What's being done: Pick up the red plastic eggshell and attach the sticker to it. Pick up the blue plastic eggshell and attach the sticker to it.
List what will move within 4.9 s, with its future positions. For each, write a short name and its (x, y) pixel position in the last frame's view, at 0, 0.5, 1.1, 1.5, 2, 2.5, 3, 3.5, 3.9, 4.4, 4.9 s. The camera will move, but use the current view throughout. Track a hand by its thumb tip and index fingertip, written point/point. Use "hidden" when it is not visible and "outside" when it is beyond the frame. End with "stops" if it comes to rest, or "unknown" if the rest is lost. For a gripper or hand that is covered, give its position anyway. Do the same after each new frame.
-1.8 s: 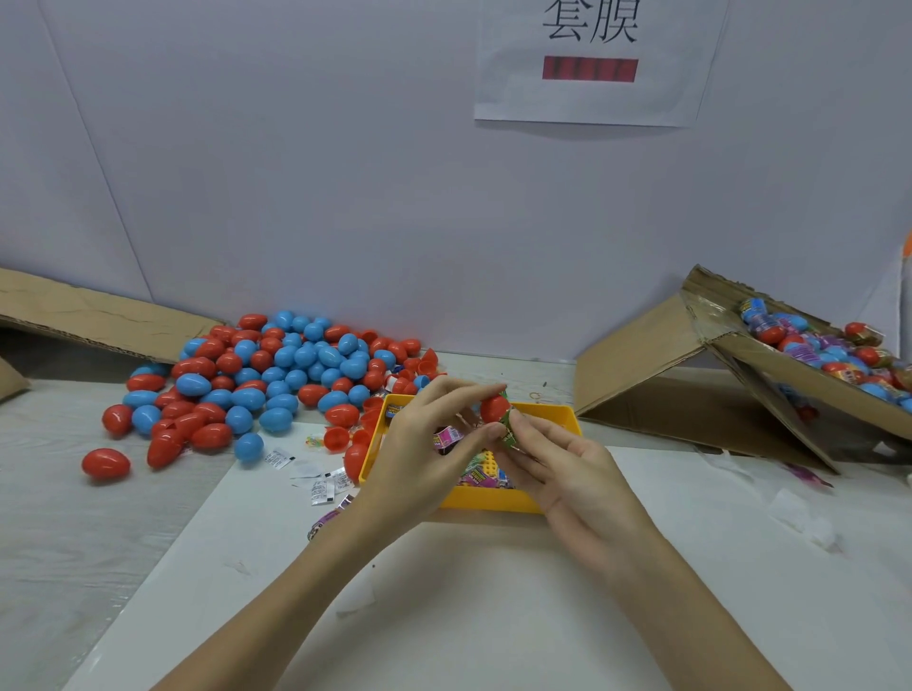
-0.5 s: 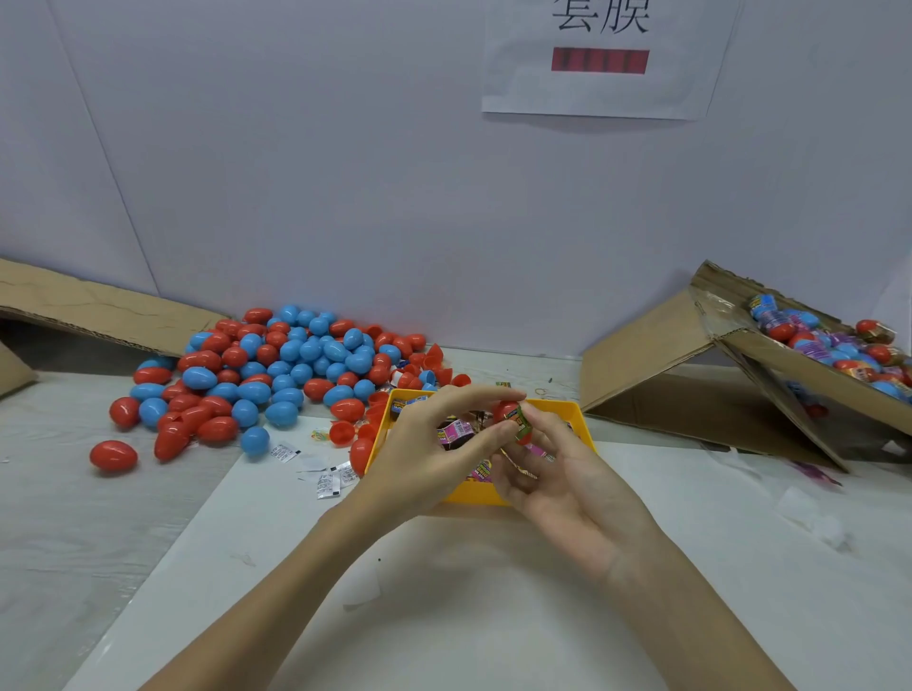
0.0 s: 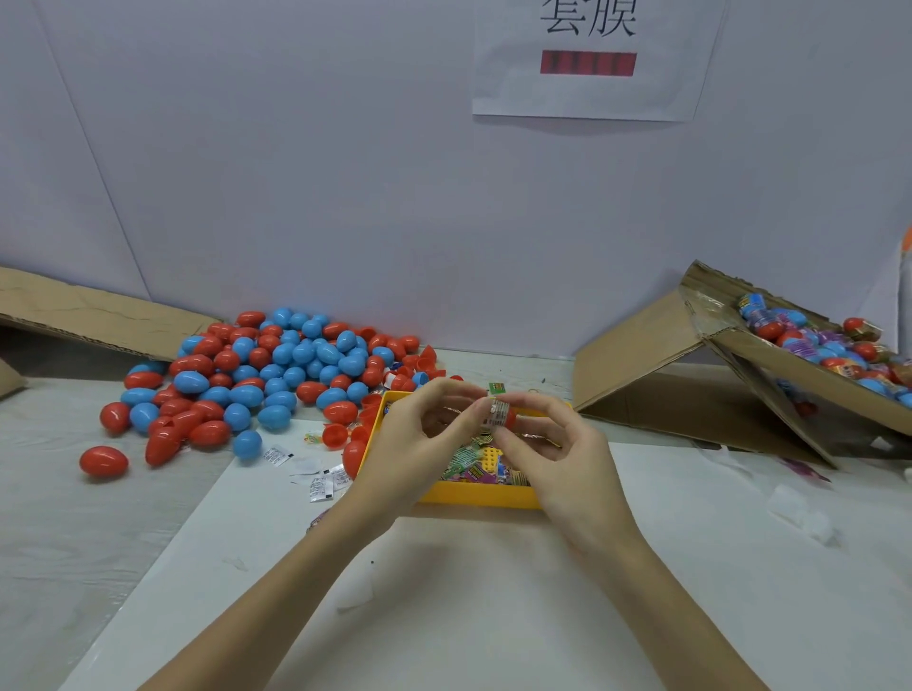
red plastic egg: (497, 413) (493, 417) (763, 276) hidden hidden hidden hidden hidden hidden hidden hidden
green printed sticker sleeve: (499, 413) (499, 420) (765, 279) hidden hidden hidden hidden hidden hidden hidden hidden
blue plastic egg: (331, 398) (331, 398) (331, 398) (331, 398) (318, 385) (427, 398) (481, 408) (488, 412) (485, 412) (466, 408) (461, 416)
left hand: (485, 403)/(488, 390) (485, 422)/(493, 387) (438, 406)/(445, 400) (407, 401)/(424, 389) (334, 396)/(334, 409) (445, 412)/(424, 398) (477, 421)/(477, 384) (491, 425)/(495, 391) (473, 405)/(477, 404) (456, 402)/(468, 394) (449, 399)/(469, 400)
right hand: (498, 427)/(501, 398) (506, 415)/(497, 415) (684, 287)/(637, 296) (530, 406)/(505, 412) (540, 404)/(513, 409) (519, 414)/(505, 406) (494, 414)/(501, 397) (503, 407)/(498, 412) (503, 414)/(498, 406) (531, 425)/(518, 418) (517, 448)/(521, 432)

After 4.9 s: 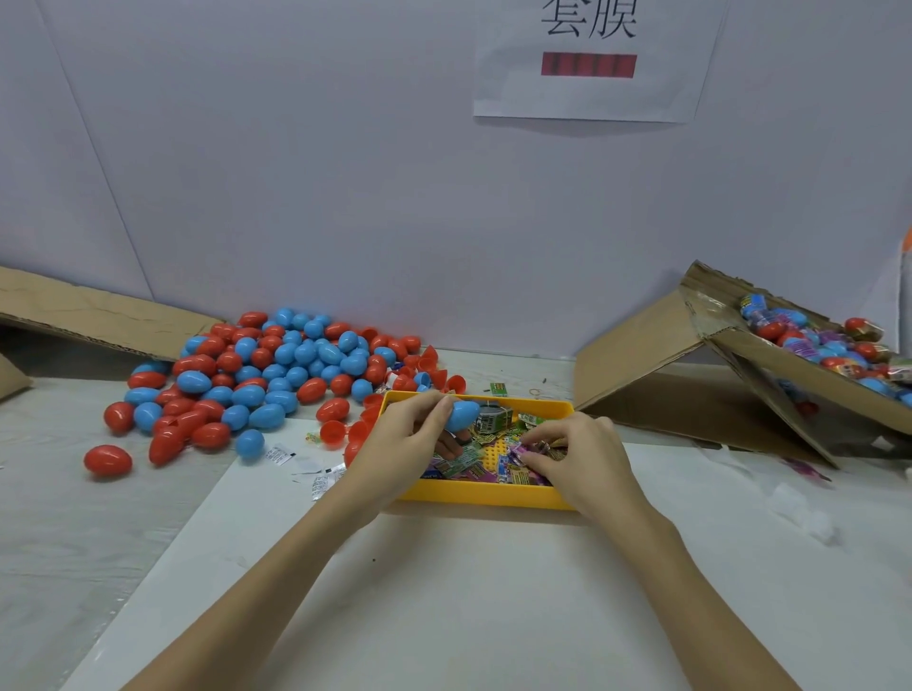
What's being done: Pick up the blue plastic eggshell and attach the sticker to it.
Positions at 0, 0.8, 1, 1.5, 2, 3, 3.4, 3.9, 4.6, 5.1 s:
blue plastic egg: (462, 415) (463, 418) (466, 413) (461, 429) (456, 416) (449, 435) (458, 418) (481, 422) stops
purple printed sticker sleeve: (522, 452) (529, 439) (521, 424) (481, 408) (486, 408) (476, 440) (508, 435) (504, 418) (499, 411) (496, 415)
left hand: (450, 399)/(470, 399) (453, 403)/(470, 406) (456, 404)/(469, 395) (471, 382)/(489, 412) (487, 408)/(487, 406) (470, 447)/(476, 436) (469, 429)/(484, 404) (483, 424)/(487, 406) (481, 414)/(487, 400) (482, 415)/(491, 396)
right hand: (518, 447)/(521, 432) (534, 425)/(532, 423) (533, 412)/(529, 411) (500, 420)/(492, 407) (498, 418)/(492, 403) (486, 438)/(481, 395) (511, 421)/(514, 433) (518, 410)/(513, 410) (510, 413)/(506, 396) (506, 417)/(502, 400)

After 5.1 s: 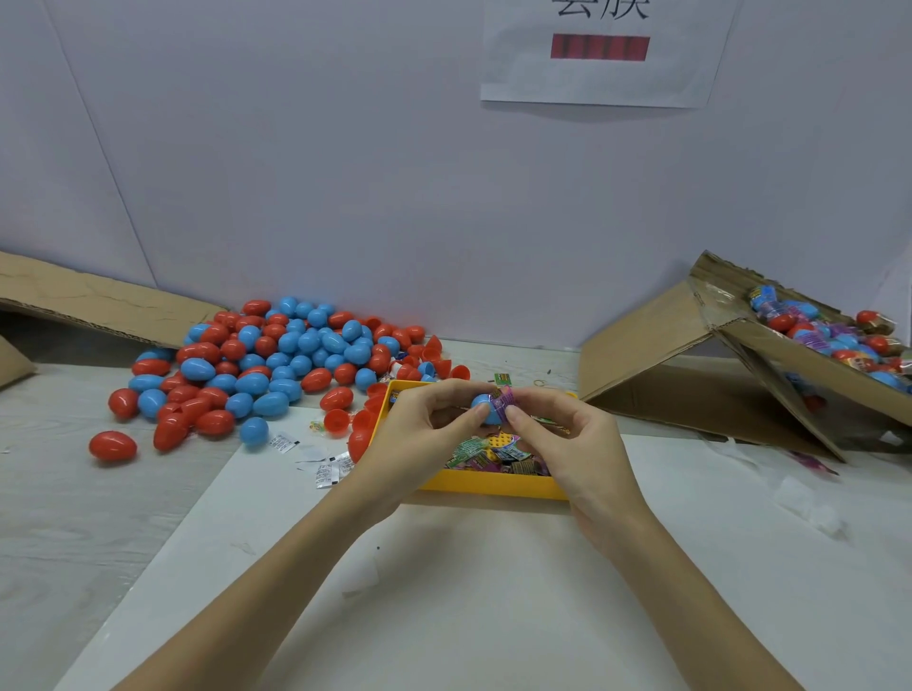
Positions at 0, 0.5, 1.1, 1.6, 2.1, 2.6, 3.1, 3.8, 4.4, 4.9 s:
blue plastic egg: (487, 409) (489, 401) (490, 385) (494, 398) (491, 403) (500, 420) (502, 425) (487, 406) (495, 406) (501, 402)
purple printed sticker sleeve: (502, 405) (506, 401) (499, 403) (495, 407) (500, 408) (508, 423) (509, 426) (498, 401) stops
left hand: (488, 405)/(497, 385) (502, 426)/(497, 369) (489, 397)/(505, 355) (480, 394)/(501, 355) (492, 419)/(498, 380) (498, 441)/(505, 408) (495, 446)/(508, 416) (500, 418)/(485, 367) (490, 418)/(489, 380) (500, 416)/(497, 373)
right hand: (512, 407)/(508, 390) (508, 406)/(507, 386) (503, 389)/(478, 388) (498, 393)/(471, 396) (507, 394)/(488, 393) (481, 421)/(496, 397) (478, 422)/(498, 402) (495, 403)/(491, 383) (519, 404)/(503, 389) (520, 409)/(508, 382)

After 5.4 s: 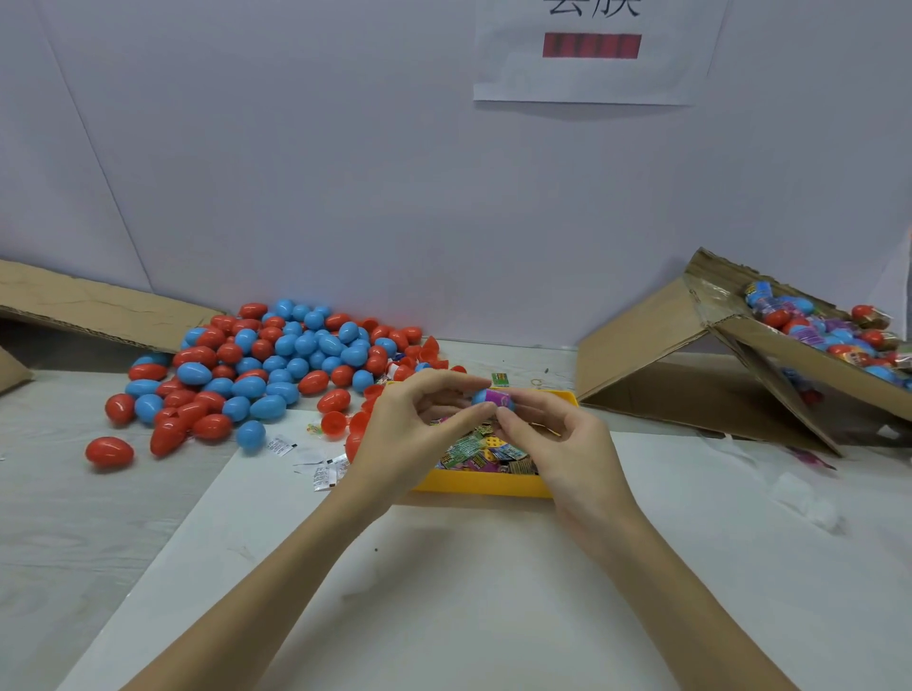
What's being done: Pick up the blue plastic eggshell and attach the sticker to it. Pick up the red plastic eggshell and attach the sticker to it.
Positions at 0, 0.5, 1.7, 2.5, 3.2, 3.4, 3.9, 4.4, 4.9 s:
blue plastic egg: (493, 400) (553, 341) hidden hidden hidden hidden hidden hidden hidden
purple printed sticker sleeve: (497, 399) (555, 347) hidden hidden hidden hidden hidden hidden hidden
red plastic egg: (333, 402) (333, 402) (345, 381) (481, 416) (456, 405) (456, 410) (465, 413) (447, 419) (441, 412)
green printed sticker sleeve: hidden hidden hidden hidden hidden hidden (508, 422) (489, 415) (486, 406)
left hand: (489, 406)/(486, 378) (458, 399)/(467, 387) (358, 383)/(359, 368) (482, 425)/(487, 382) (456, 403)/(468, 382) (458, 406)/(470, 391) (465, 389)/(468, 415) (476, 404)/(481, 409) (481, 408)/(479, 401)
right hand: (501, 409)/(498, 389) (566, 347)/(547, 341) (541, 393)/(518, 392) (496, 405)/(487, 401) (505, 422)/(502, 452) (514, 425)/(506, 433) (525, 418)/(511, 386) (505, 415)/(491, 386) (492, 415)/(496, 393)

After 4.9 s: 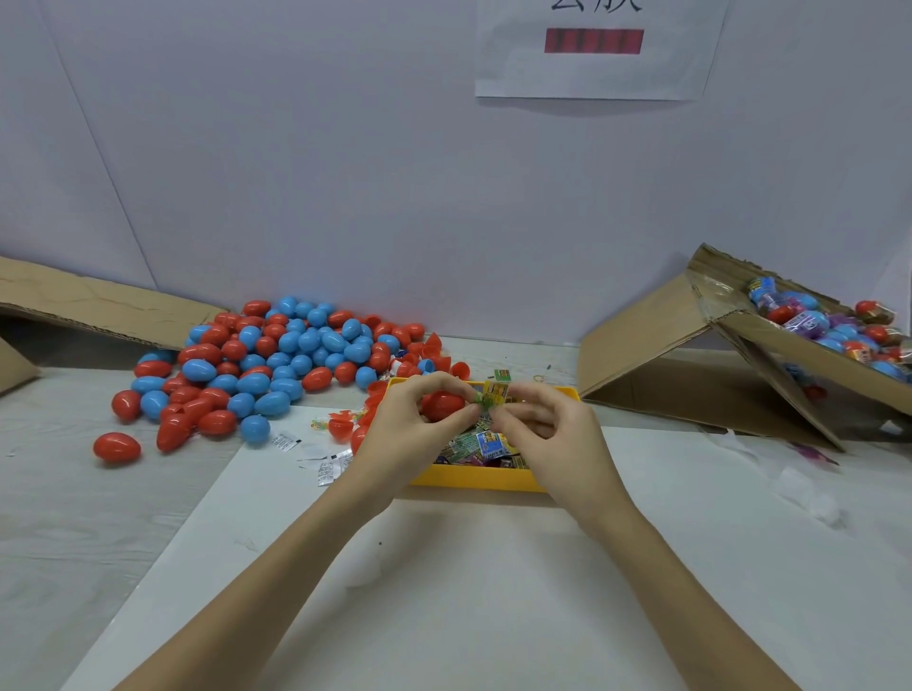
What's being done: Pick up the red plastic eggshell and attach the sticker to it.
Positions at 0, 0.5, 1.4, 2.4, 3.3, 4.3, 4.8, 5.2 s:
red plastic egg: (445, 407) (443, 415) (429, 406) (451, 426) (480, 397) (488, 395) (489, 394) (491, 385)
green printed sticker sleeve: (489, 402) (497, 405) (515, 412) (482, 429) (504, 400) (507, 391) stops
left hand: (484, 404)/(482, 397) (491, 411)/(479, 409) (474, 395)/(465, 399) (476, 439)/(475, 427) (496, 406)/(492, 380) (491, 404)/(491, 374) (491, 403)/(494, 373) (491, 392)/(489, 359)
right hand: (495, 411)/(499, 389) (510, 415)/(502, 417) (531, 417)/(513, 397) (486, 434)/(479, 418) (518, 396)/(511, 402) (515, 392)/(518, 383) (516, 390)/(516, 381) (513, 391)/(511, 386)

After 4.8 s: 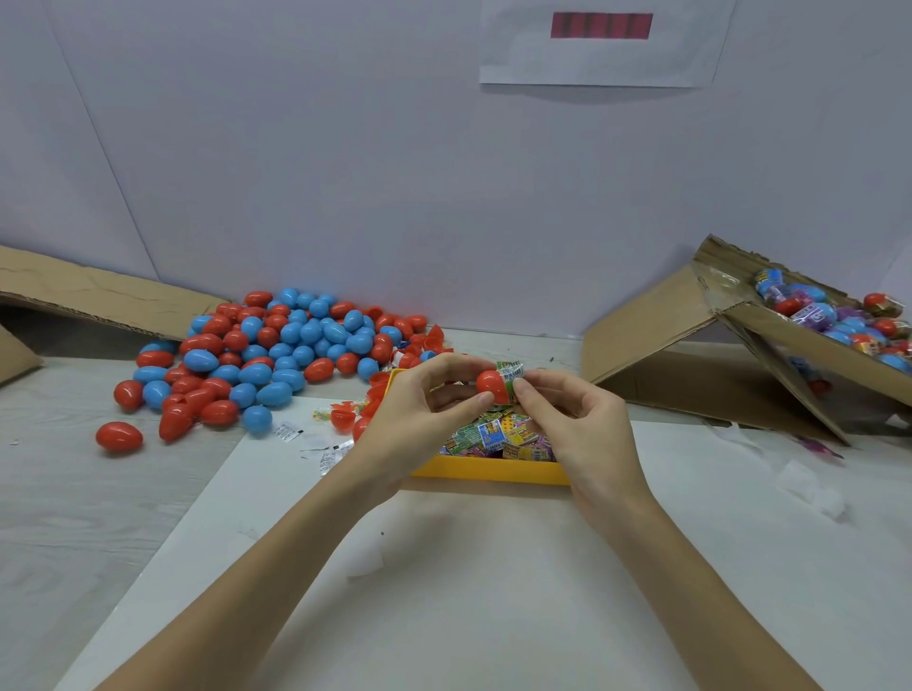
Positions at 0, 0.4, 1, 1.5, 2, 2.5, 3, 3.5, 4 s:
red plastic egg: (492, 385) (494, 376) (493, 370) (494, 368) (494, 374) (499, 397) (492, 394) (497, 401) (498, 403)
green printed sticker sleeve: (509, 379) (515, 380) (509, 384) (500, 387) (503, 386) (501, 392) (497, 399) (513, 404) (514, 406)
left hand: (494, 394)/(497, 364) (494, 383)/(492, 349) (496, 386)/(497, 338) (485, 378)/(504, 344) (489, 381)/(501, 345) (486, 384)/(508, 362) (503, 413)/(509, 362) (493, 420)/(508, 386) (499, 424)/(504, 386)
right hand: (519, 381)/(519, 372) (516, 382)/(514, 377) (510, 374)/(484, 375) (501, 373)/(470, 379) (500, 375)/(470, 391) (504, 380)/(468, 394) (503, 377)/(477, 391) (482, 401)/(488, 389) (474, 405)/(492, 390)

